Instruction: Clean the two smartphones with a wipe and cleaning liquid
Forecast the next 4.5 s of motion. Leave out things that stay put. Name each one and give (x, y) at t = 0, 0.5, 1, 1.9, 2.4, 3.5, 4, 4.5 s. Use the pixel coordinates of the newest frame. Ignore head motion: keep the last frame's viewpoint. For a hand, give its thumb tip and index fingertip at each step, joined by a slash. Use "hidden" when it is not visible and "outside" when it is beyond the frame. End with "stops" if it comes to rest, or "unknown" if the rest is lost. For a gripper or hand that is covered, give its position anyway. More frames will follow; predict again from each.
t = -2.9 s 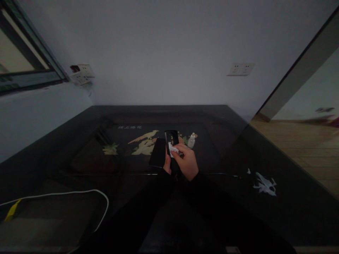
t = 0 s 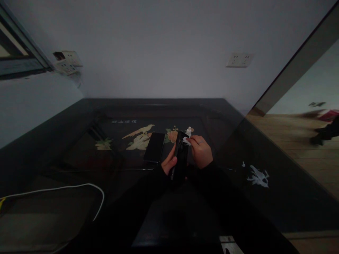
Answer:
black phone case: (180, 155) (177, 152) (168, 145) (172, 147) (178, 157) (173, 152) (176, 155) hidden
white wipe: (186, 140) (180, 150) (171, 164) (177, 165) (182, 136) (179, 149) (174, 144) (183, 137)
left hand: (177, 157)/(176, 144) (173, 155)/(171, 140) (162, 148)/(160, 136) (165, 149)/(166, 138) (174, 155)/(181, 147) (170, 154)/(167, 139) (173, 147)/(178, 144) unknown
right hand: (191, 143)/(185, 140) (183, 152)/(180, 150) (179, 163)/(171, 162) (182, 163)/(175, 165) (188, 140)/(181, 137) (184, 152)/(176, 150) (179, 145)/(172, 141) (188, 140)/(180, 137)

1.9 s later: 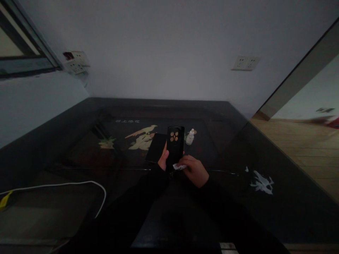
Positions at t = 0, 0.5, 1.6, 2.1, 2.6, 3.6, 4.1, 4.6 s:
black phone case: (175, 148) (181, 159) (175, 153) (178, 157) hidden hidden (180, 153) (172, 147)
white wipe: (179, 167) (185, 137) (181, 151) (176, 146) (186, 139) (182, 151) (185, 147) (194, 151)
left hand: (168, 150)/(169, 139) (176, 156)/(183, 149) (172, 155)/(169, 140) (176, 149)/(180, 145) unknown
right hand: (184, 165)/(177, 166) (191, 142)/(183, 139) (186, 154)/(179, 152) (182, 147)/(175, 143) (191, 142)/(183, 138) (186, 155)/(179, 152) (188, 149)/(183, 146) (193, 153)/(191, 152)

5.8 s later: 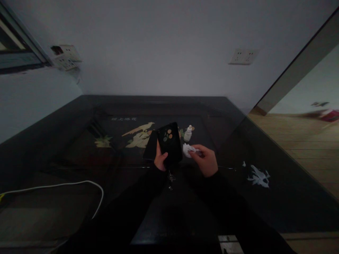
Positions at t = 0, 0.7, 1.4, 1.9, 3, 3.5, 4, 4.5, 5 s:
black phone case: (170, 144) (172, 146) (175, 149) (173, 159) (167, 155) (168, 154) (172, 157) (173, 159) (177, 160)
white wipe: (189, 150) (181, 158) (191, 150) (195, 147) (160, 176) (162, 177) (179, 158) (188, 148) (180, 142)
left hand: (168, 152)/(160, 136) (170, 154)/(163, 136) (168, 147)/(161, 135) (166, 146)/(180, 146) (154, 143)/(171, 140) (158, 144)/(176, 143) (161, 147)/(181, 147) (163, 146)/(181, 147) (167, 149)/(184, 151)
right hand: (189, 153)/(186, 152) (188, 160)/(179, 160) (189, 152)/(189, 150) (196, 151)/(191, 148) (169, 177)/(158, 174) (171, 181)/(160, 178) (188, 167)/(176, 163) (201, 154)/(189, 148) (190, 145)/(176, 141)

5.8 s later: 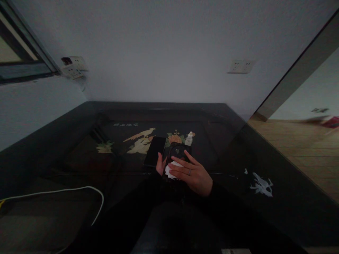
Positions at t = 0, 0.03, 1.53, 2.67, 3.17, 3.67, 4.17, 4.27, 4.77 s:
black phone case: (176, 164) (176, 164) (174, 164) (173, 164) (173, 165) (172, 165) (171, 162) (170, 162) (167, 160)
white wipe: (172, 170) (173, 171) (168, 156) (177, 159) (172, 158) (168, 155) (188, 151) (179, 157) (171, 183)
left hand: (161, 153)/(179, 153) (161, 153)/(179, 153) (160, 150)/(172, 145) (158, 152)/(173, 145) (160, 151)/(173, 146) (160, 150)/(172, 146) (156, 149)/(173, 146) stops
right hand: (179, 174)/(168, 173) (181, 175)/(170, 174) (175, 162)/(165, 157) (188, 164)/(176, 160) (182, 162)/(170, 159) (178, 159)/(166, 156) (197, 159)/(186, 151) (192, 163)/(180, 157) (181, 185)/(169, 184)

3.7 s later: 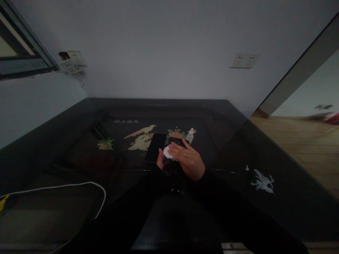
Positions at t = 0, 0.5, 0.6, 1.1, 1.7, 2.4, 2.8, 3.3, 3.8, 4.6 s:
black phone case: (174, 162) (172, 159) (172, 159) (168, 156) hidden hidden (178, 156) (180, 154) stops
dark blue smartphone: (155, 147) (155, 147) (155, 147) (155, 147) (155, 147) (155, 147) (155, 147) (155, 147) (159, 150) (166, 155)
white wipe: (169, 152) (190, 148) (181, 154) (172, 179) (163, 167) (202, 159) (206, 156) (207, 156) (204, 157) (191, 140)
right hand: (179, 156)/(168, 152) (199, 155)/(188, 147) (193, 160)/(181, 153) (183, 182)/(171, 180) (174, 172)/(161, 170) (207, 163)/(200, 157) (210, 157)/(206, 152) (210, 157)/(207, 152) (208, 157)/(205, 153) (196, 145)/(188, 137)

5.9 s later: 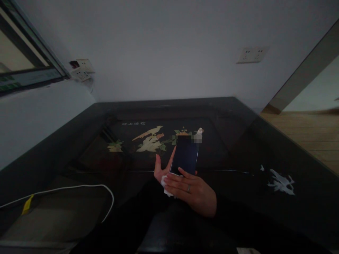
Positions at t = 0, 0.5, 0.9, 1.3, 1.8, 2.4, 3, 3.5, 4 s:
white wipe: (167, 186) (183, 189) (189, 151) (190, 149) (175, 179) (193, 147) (183, 145) (178, 188) (174, 175)
left hand: (158, 155)/(178, 152) (158, 154)/(174, 150) (163, 158)/(174, 151) (165, 158)/(177, 152) (164, 156)/(176, 150) (165, 160)/(176, 149) (162, 155)/(178, 151) (159, 154)/(173, 149) (162, 154)/(174, 149)
right hand: (177, 192)/(164, 187) (194, 197)/(181, 193) (201, 161)/(187, 157) (200, 162)/(186, 158) (189, 174)/(176, 169) (205, 153)/(191, 147) (188, 161)/(176, 157) (187, 197)/(176, 193) (188, 176)/(176, 172)

